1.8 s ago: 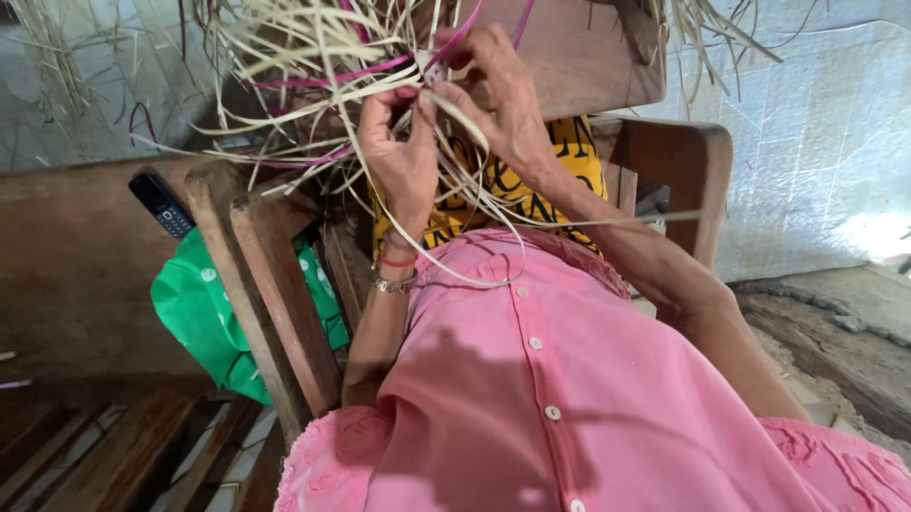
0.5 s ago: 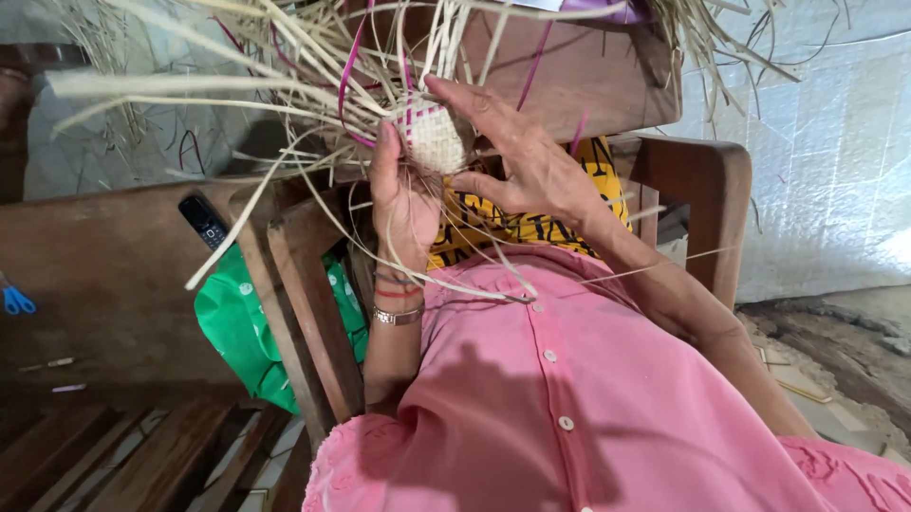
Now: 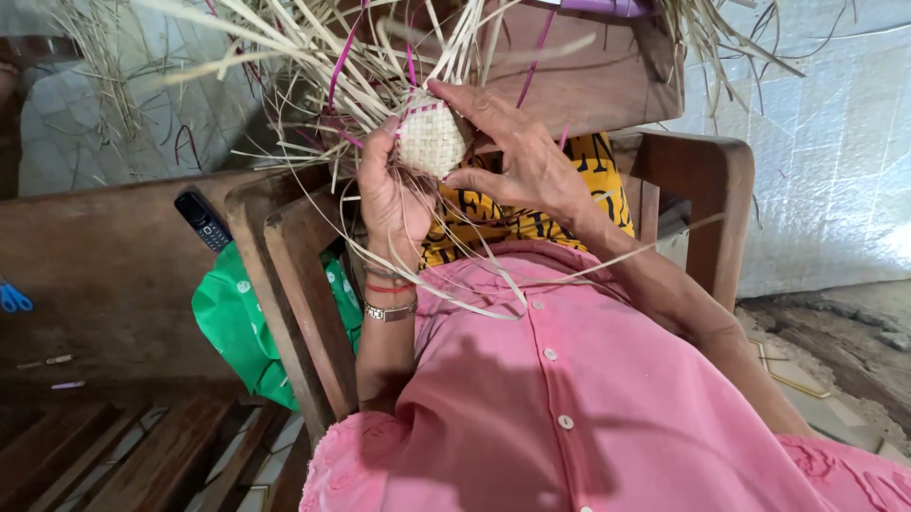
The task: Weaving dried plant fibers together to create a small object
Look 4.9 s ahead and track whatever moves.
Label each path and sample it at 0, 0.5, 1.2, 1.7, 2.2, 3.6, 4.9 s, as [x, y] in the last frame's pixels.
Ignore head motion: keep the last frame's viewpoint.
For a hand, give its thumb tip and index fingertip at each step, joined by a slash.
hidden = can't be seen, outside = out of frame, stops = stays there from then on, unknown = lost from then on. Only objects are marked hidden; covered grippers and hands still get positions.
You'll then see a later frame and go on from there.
small woven straw piece with loose cream and magenta strands: [428, 137] [431, 134] [431, 133] [430, 127] [430, 127] [441, 118] [450, 142]
left hand: [390, 125]/[406, 111] [389, 125]/[401, 109] [387, 116]/[409, 95] [402, 146]/[409, 119] [403, 144]/[412, 116] [443, 123]/[435, 123] [443, 148]/[455, 159]
right hand: [442, 186]/[436, 87] [444, 183]/[440, 87] [443, 178]/[441, 85] [446, 174]/[442, 88] [445, 175]/[445, 88] [455, 160]/[468, 76] [471, 130]/[463, 113]

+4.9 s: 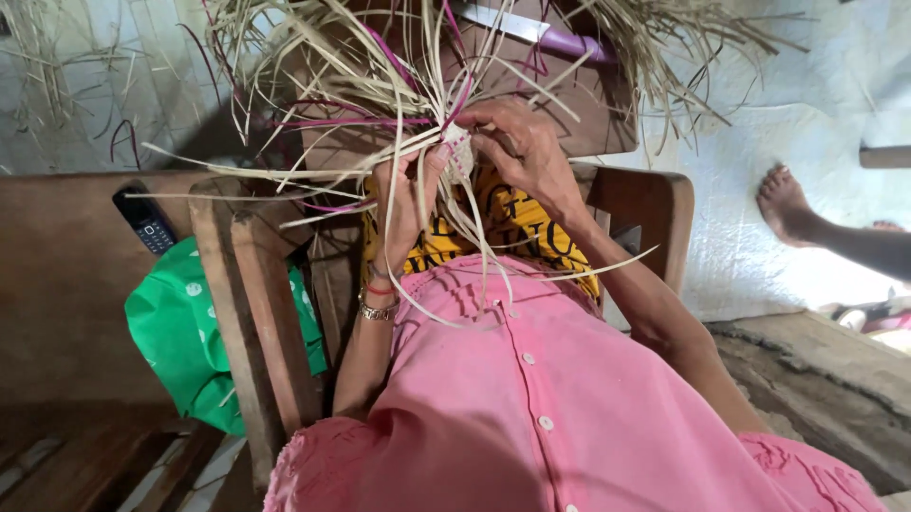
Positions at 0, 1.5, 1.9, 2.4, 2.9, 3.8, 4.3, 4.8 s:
small woven straw piece with loose cream and magenta strands: [448, 146] [460, 132] [462, 140] [488, 138] [502, 142] [466, 146] [480, 155] [477, 157]
left hand: [443, 151]/[450, 164] [456, 139]/[460, 130] [462, 141]/[450, 143] [439, 127]/[447, 133] [497, 149]/[477, 148] [464, 153]/[466, 152] [459, 156]/[460, 144] [465, 156]/[464, 171]
right hand: [470, 136]/[462, 121] [471, 145]/[465, 127] [482, 173]/[495, 156] [583, 143]/[574, 138] [607, 127]/[581, 148] [483, 157]/[477, 143] [497, 155]/[493, 157] [497, 151]/[487, 151]

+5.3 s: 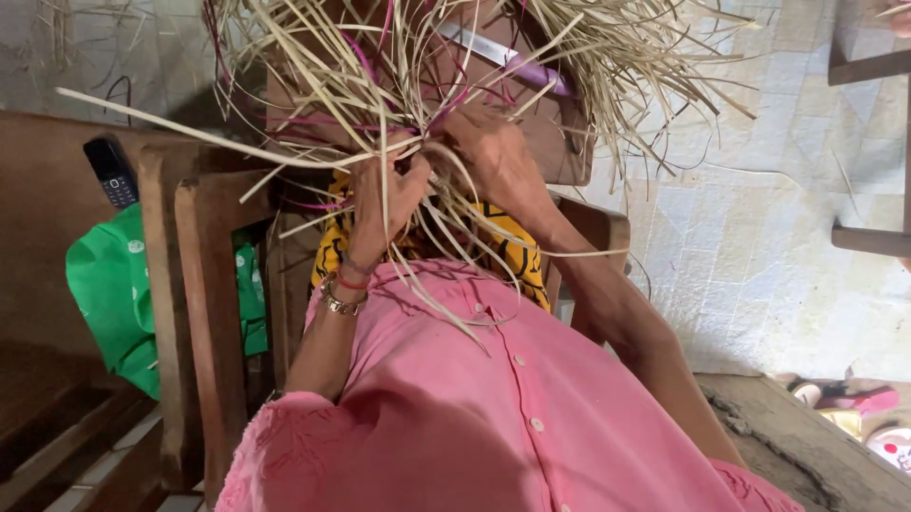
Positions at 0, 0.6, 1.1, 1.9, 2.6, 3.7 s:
left hand: [419, 155]/[417, 161] [409, 149]/[411, 152] [433, 150]/[437, 154] [439, 147]/[436, 148] [409, 161]/[421, 162] [427, 161]/[430, 160]
right hand: [431, 144]/[441, 140] [444, 161]/[442, 162] [439, 144]/[439, 132] [419, 213]/[429, 197] [435, 175]/[436, 165] [432, 161]/[437, 158]

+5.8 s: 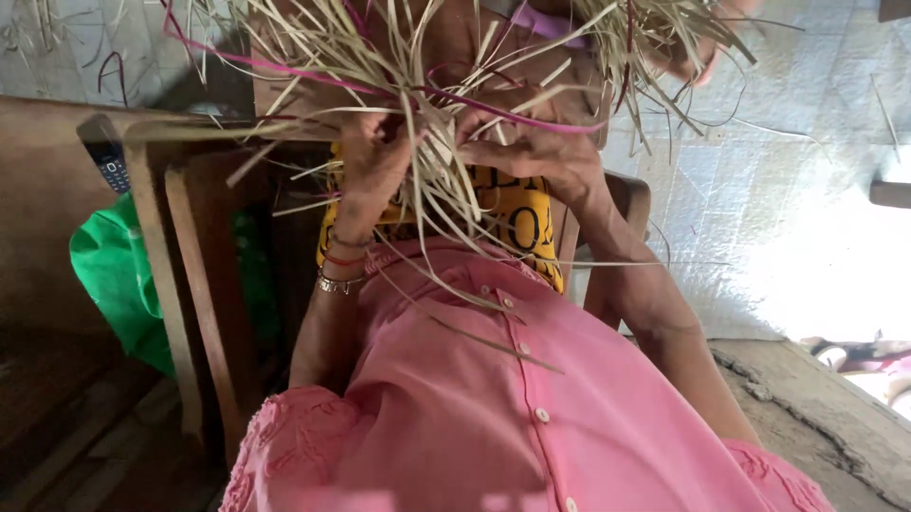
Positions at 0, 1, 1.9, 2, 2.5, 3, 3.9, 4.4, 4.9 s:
small woven straw piece with loose cream and magenta strands: [431, 131] [403, 135] [407, 121] [411, 116] [413, 117] [410, 115] [407, 113] [412, 116] [415, 114]
left hand: [430, 121]/[424, 135] [368, 120]/[341, 121] [385, 116]/[383, 112] [390, 114]/[395, 114] [401, 125]/[400, 124] [388, 124]/[395, 126] [392, 119]/[400, 126] [383, 114]/[374, 154] [394, 128]/[388, 123]
right hand: [485, 123]/[468, 125] [439, 149]/[438, 116] [420, 147]/[418, 91] [426, 133]/[426, 84] [437, 121]/[428, 81] [411, 123]/[415, 78] [412, 149]/[433, 145] [431, 164]/[435, 185] [443, 121]/[438, 102]

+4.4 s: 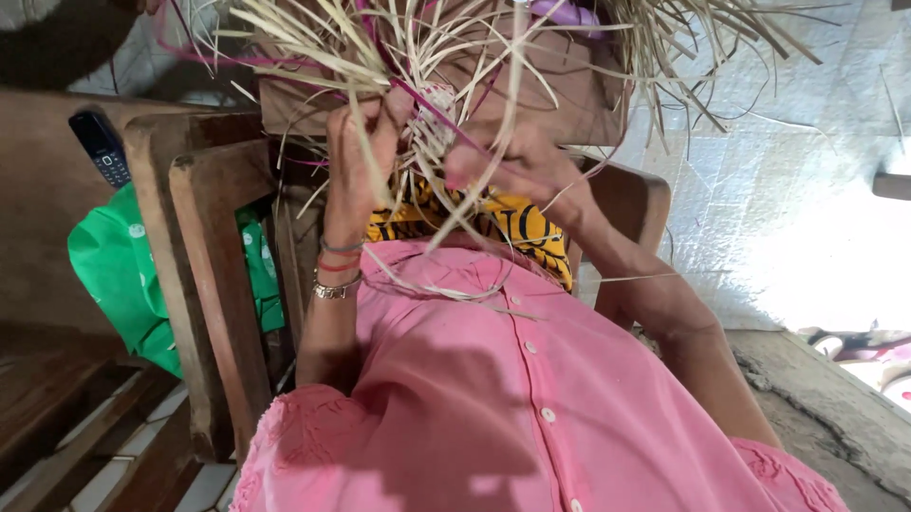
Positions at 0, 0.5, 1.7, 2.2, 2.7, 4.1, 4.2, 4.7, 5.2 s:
small woven straw piece with loose cream and magenta strands: [430, 111] [431, 108] [429, 118] [424, 120] [435, 121] [458, 140] [458, 141] [456, 151] [440, 137]
left hand: [397, 107]/[388, 149] [408, 122]/[402, 117] [418, 120]/[420, 120] [411, 142]/[421, 139] [427, 132]/[436, 129] [446, 137]/[454, 150] [445, 136]/[441, 165] [450, 141]/[437, 160] [428, 127]/[422, 136]
right hand: [454, 164]/[455, 184] [461, 115]/[458, 97] [433, 134]/[427, 126] [425, 127]/[427, 113] [441, 119]/[441, 117] [461, 120]/[471, 115] [459, 123]/[471, 129] [456, 130]/[463, 116] [447, 188]/[457, 180]

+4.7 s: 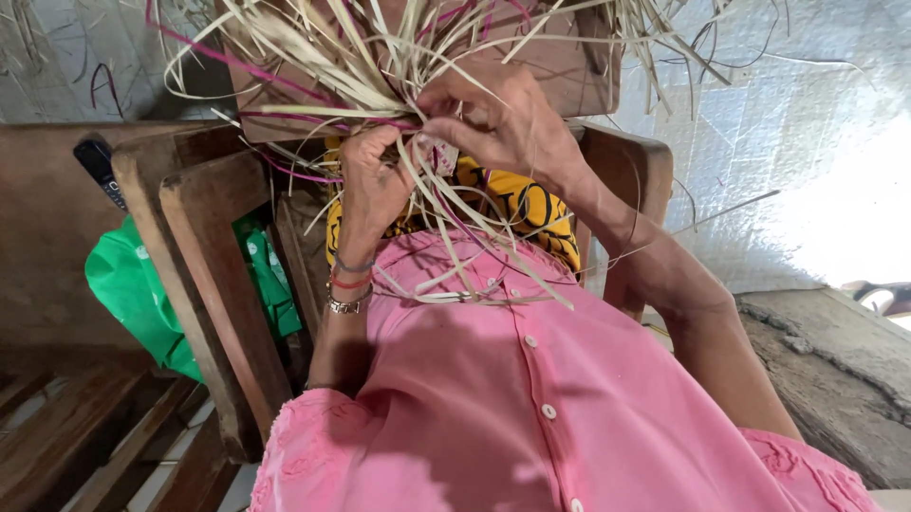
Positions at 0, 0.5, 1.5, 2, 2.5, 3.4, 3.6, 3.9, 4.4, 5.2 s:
small woven straw piece with loose cream and magenta strands: [430, 145] [411, 133] [410, 128] [409, 135] [420, 131] [438, 139] [435, 140] [422, 126] [420, 130] [412, 160]
left hand: [427, 134]/[416, 155] [399, 123]/[395, 133] [389, 112]/[388, 131] [432, 146]/[426, 143] [423, 117]/[414, 146] [314, 127]/[325, 108] [244, 128]/[172, 122] [390, 128]/[387, 129] [412, 142]/[412, 140] [403, 176]/[412, 172]
right hand: [420, 126]/[428, 109] [421, 186]/[432, 177] [422, 176]/[422, 183] [412, 150]/[418, 126] [459, 229]/[455, 153] [447, 145]/[435, 77] [448, 146]/[424, 81] [443, 147]/[408, 98] [440, 152]/[437, 133] [428, 185]/[421, 182]

